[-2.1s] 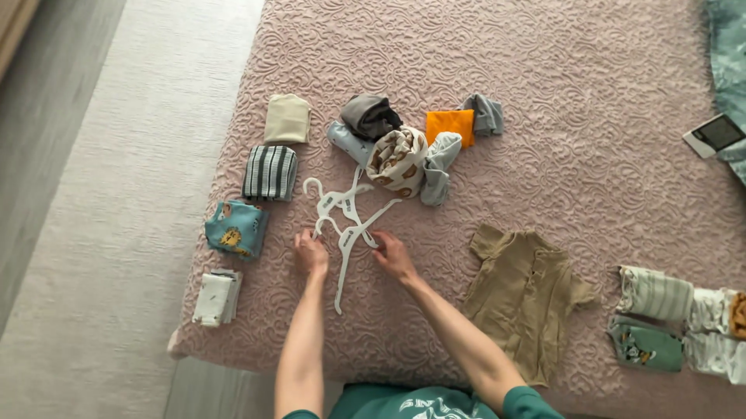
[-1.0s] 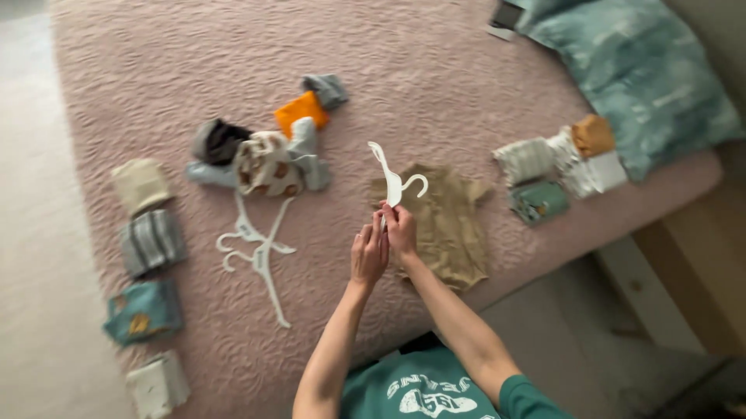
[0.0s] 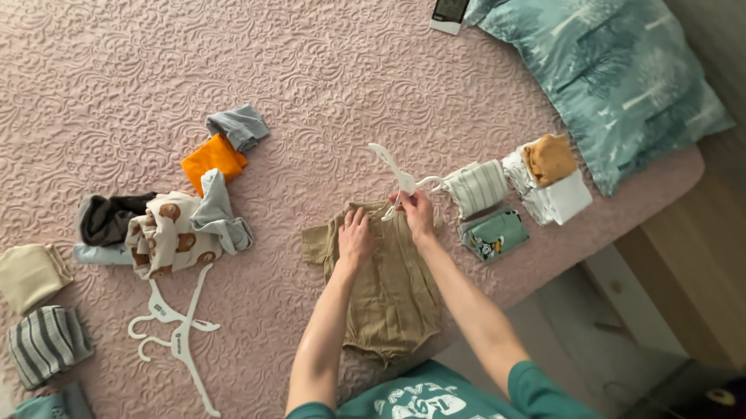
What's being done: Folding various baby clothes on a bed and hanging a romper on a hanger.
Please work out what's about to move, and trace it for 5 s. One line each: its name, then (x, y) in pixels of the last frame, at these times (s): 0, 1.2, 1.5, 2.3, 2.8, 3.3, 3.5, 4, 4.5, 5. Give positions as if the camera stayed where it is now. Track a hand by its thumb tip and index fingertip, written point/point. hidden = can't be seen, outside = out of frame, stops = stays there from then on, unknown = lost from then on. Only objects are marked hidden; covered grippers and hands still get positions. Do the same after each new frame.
white plastic baby hanger: (407, 184) (379, 198) (380, 202) (378, 209) (363, 205) (370, 211) stops
left hand: (368, 234)/(365, 214) (344, 222)/(345, 214) (335, 226)/(341, 217) (342, 222)/(345, 212) (351, 210)/(349, 195) (340, 212)/(334, 216) (340, 218)/(326, 204) (376, 263)/(372, 257) (376, 326)/(372, 299) (362, 340)/(367, 336)
right hand: (403, 191)/(396, 194) (391, 204)/(389, 197) (393, 208)/(392, 201) (394, 209)/(388, 204) (371, 198)/(373, 192) (391, 209)/(391, 208) (394, 188)/(398, 186) (380, 261)/(382, 254) (405, 298)/(400, 291) (432, 333)/(425, 330)

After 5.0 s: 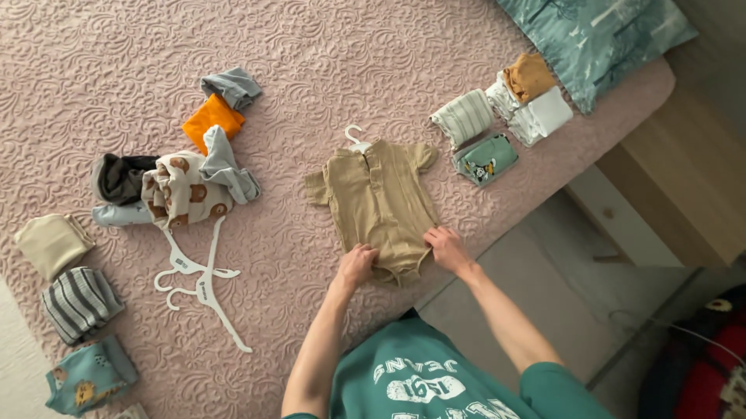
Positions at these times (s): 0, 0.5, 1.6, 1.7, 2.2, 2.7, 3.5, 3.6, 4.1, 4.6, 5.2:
left hand: (372, 266)/(375, 261) (366, 243)/(370, 237) (374, 195)/(351, 175) (372, 181)/(367, 175) (370, 174)/(367, 174) (373, 179)/(366, 178) (373, 176)/(369, 176) (371, 173)/(368, 175) (375, 173)/(371, 177) stops
right hand: (434, 246)/(427, 244) (417, 226)/(415, 223) (391, 187)/(398, 162) (386, 179)/(387, 166) (378, 176)/(383, 169) (383, 177)/(384, 175) (382, 177)/(384, 175) (384, 174)/(385, 175) (386, 177)/(388, 177) (383, 173)/(385, 172) (381, 173)/(383, 171)

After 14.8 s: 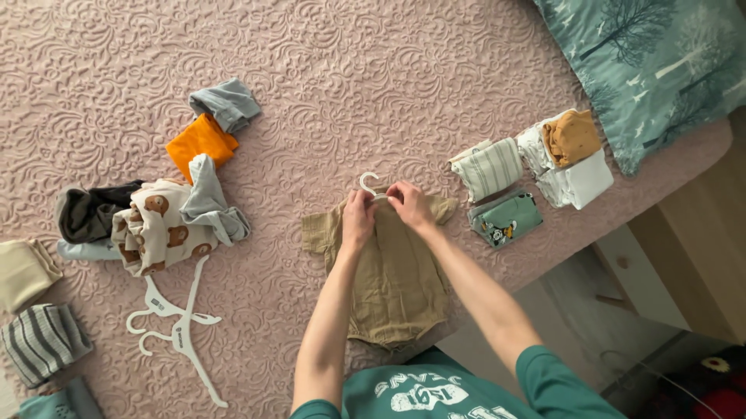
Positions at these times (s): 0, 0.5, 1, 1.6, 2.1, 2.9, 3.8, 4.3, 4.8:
white plastic baby hanger: (379, 197) (379, 197) (374, 200) (371, 195) (371, 222) outside outside outside outside
tan short-sleeved baby romper: (390, 269) (389, 267) (388, 270) (386, 277) (383, 304) outside outside outside outside
left hand: (375, 206)/(370, 196) (349, 206)/(347, 198) (361, 203)/(358, 205) (362, 191)/(358, 184) (361, 242)/(338, 222) outside outside outside outside
right hand: (388, 198)/(389, 192) (396, 197)/(396, 188) (383, 198)/(383, 194) (377, 186)/(380, 182) (384, 206)/(388, 201) outside outside outside outside

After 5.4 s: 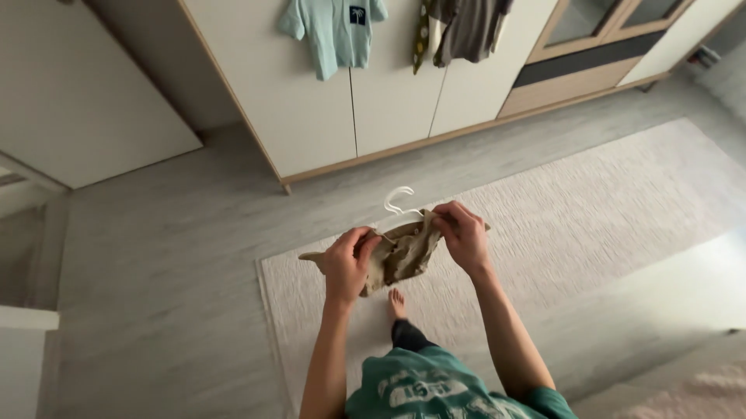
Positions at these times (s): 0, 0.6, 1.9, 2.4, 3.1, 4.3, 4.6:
white plastic baby hanger: (399, 220) (378, 171) (371, 138) (370, 142) (370, 143) (361, 128) (361, 128)
tan short-sleeved baby romper: (400, 251) (382, 195) (380, 162) (379, 165) (375, 172) (370, 169) (373, 166)
left hand: (378, 235)/(370, 230) (357, 185)/(349, 181) (356, 148)/(348, 150) (356, 153)/(347, 154) (353, 156)/(342, 156) (339, 197)/(339, 212) (326, 188)/(338, 203)
right hand: (437, 219)/(436, 215) (410, 165)/(411, 158) (400, 124)/(401, 117) (398, 128)/(399, 120) (402, 131)/(401, 127) (407, 149)/(402, 144) (417, 138)/(414, 142)

